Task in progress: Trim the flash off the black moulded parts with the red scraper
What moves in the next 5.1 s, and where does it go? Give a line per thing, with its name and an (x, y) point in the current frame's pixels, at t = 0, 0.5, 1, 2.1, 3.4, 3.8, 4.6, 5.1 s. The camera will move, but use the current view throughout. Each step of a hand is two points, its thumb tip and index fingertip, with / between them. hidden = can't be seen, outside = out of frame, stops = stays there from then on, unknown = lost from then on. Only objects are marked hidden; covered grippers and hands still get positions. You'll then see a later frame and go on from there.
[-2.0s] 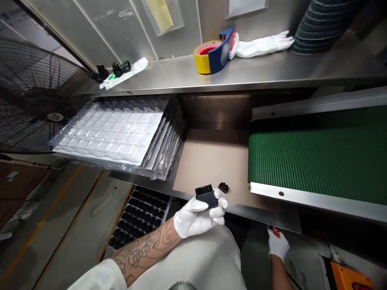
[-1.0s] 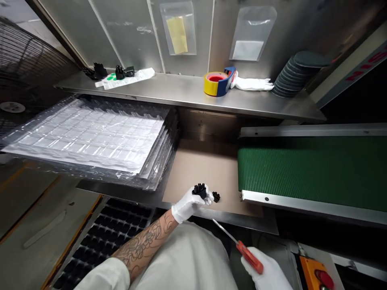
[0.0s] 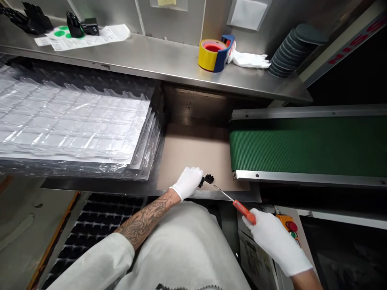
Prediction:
black moulded plastic part: (201, 181) (199, 183) (199, 184) (189, 177) (194, 180) (187, 183) (189, 185) (190, 187)
red-handled scraper: (239, 207) (232, 206) (253, 206) (240, 207) (227, 214) (211, 206) (224, 204) (230, 209)
left hand: (196, 180)/(200, 180) (198, 189)/(201, 184) (205, 188)/(208, 185) (191, 172)/(199, 171) (194, 182)/(194, 179) (184, 182)/(189, 180) (194, 189)/(193, 182) (197, 193)/(196, 184)
right hand: (248, 221)/(251, 227) (245, 217)/(248, 221) (251, 216)/(255, 224) (230, 215)/(236, 223) (246, 214)/(247, 219) (240, 209)/(242, 211) (236, 202)/(244, 209) (240, 201)/(247, 207)

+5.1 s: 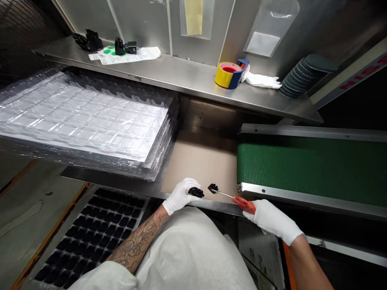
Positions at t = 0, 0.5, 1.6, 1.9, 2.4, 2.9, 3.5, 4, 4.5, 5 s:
black moulded plastic part: (196, 192) (196, 190) (189, 178) (203, 187) (217, 184) (231, 190) (247, 229) (277, 284) (317, 270) (352, 279)
red-handled scraper: (239, 201) (215, 215) (227, 216) (260, 229) (263, 220) (256, 219) (256, 219) (256, 219) hidden hidden
left hand: (202, 198)/(202, 189) (198, 193)/(198, 189) (188, 176)/(191, 177) (205, 186)/(206, 183) (216, 185)/(220, 185) (231, 191)/(235, 194) (258, 242)/(261, 220) (271, 268)/(292, 268) outside/(325, 265) (371, 289)/(348, 265)
right hand: (245, 212)/(252, 220) (232, 220)/(237, 227) (225, 228)/(226, 232) (252, 229)/(250, 228) (250, 219)/(251, 219) unknown

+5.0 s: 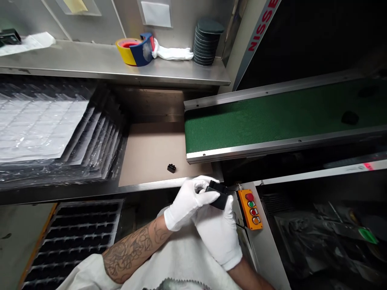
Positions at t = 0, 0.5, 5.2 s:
black moulded plastic part: (218, 194) (267, 203) hidden
left hand: (221, 195)/(221, 186) (278, 208)/(280, 197) unknown
right hand: (231, 197)/(206, 189) (245, 207)/(236, 193) (219, 180)/(217, 179)

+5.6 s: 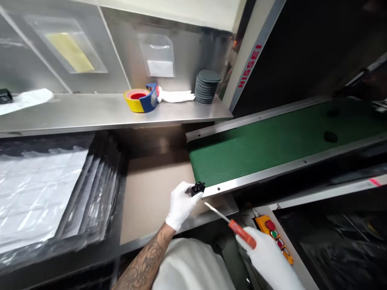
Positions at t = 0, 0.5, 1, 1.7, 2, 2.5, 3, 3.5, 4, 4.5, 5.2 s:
black moulded plastic part: (197, 189) (184, 195) (184, 203) (174, 196) (175, 201) (175, 209) (168, 213) (159, 214) (159, 219) (148, 218) (159, 203)
red-handled scraper: (236, 228) (232, 224) (238, 215) (232, 224) (220, 223) (227, 223) (228, 225) (229, 226) (230, 245) (229, 240) (212, 233)
left hand: (200, 191)/(195, 191) (185, 194)/(184, 192) (186, 205)/(185, 199) (178, 198)/(173, 197) (173, 203)/(173, 199) (177, 209)/(176, 206) (169, 215)/(170, 208) (162, 221)/(163, 210) (161, 222)/(163, 212) (154, 221)/(151, 212) (155, 203)/(161, 198)
right hand: (241, 234)/(244, 242) (243, 236)/(247, 242) (241, 224)/(250, 233) (238, 232)/(246, 242) (233, 233)/(238, 241) (242, 235)/(242, 240) (241, 235)/(241, 238) (240, 241)/(244, 249) (246, 259)/(243, 259) (234, 248)/(238, 249) (203, 244)/(209, 253)

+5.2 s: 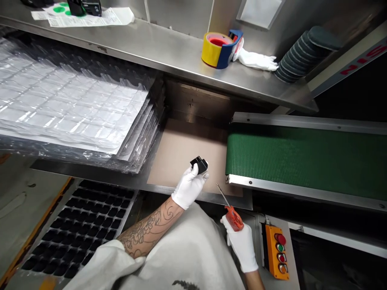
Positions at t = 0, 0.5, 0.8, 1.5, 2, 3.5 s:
black moulded plastic part: (199, 165) (202, 172) (194, 168) (192, 176) (191, 174) (198, 175)
red-handled scraper: (232, 213) (231, 212) (240, 212) (246, 204) (253, 212) (246, 223)
left hand: (197, 163)/(201, 162) (206, 173)/(198, 169) (199, 170)/(192, 165) (192, 175)/(195, 171) (192, 177)/(193, 168) (202, 180)/(198, 171)
right hand: (222, 217)/(222, 226) (237, 222)/(235, 226) (245, 222)/(244, 226) (255, 220)/(257, 227) (249, 222)/(251, 227) (241, 229)/(241, 233)

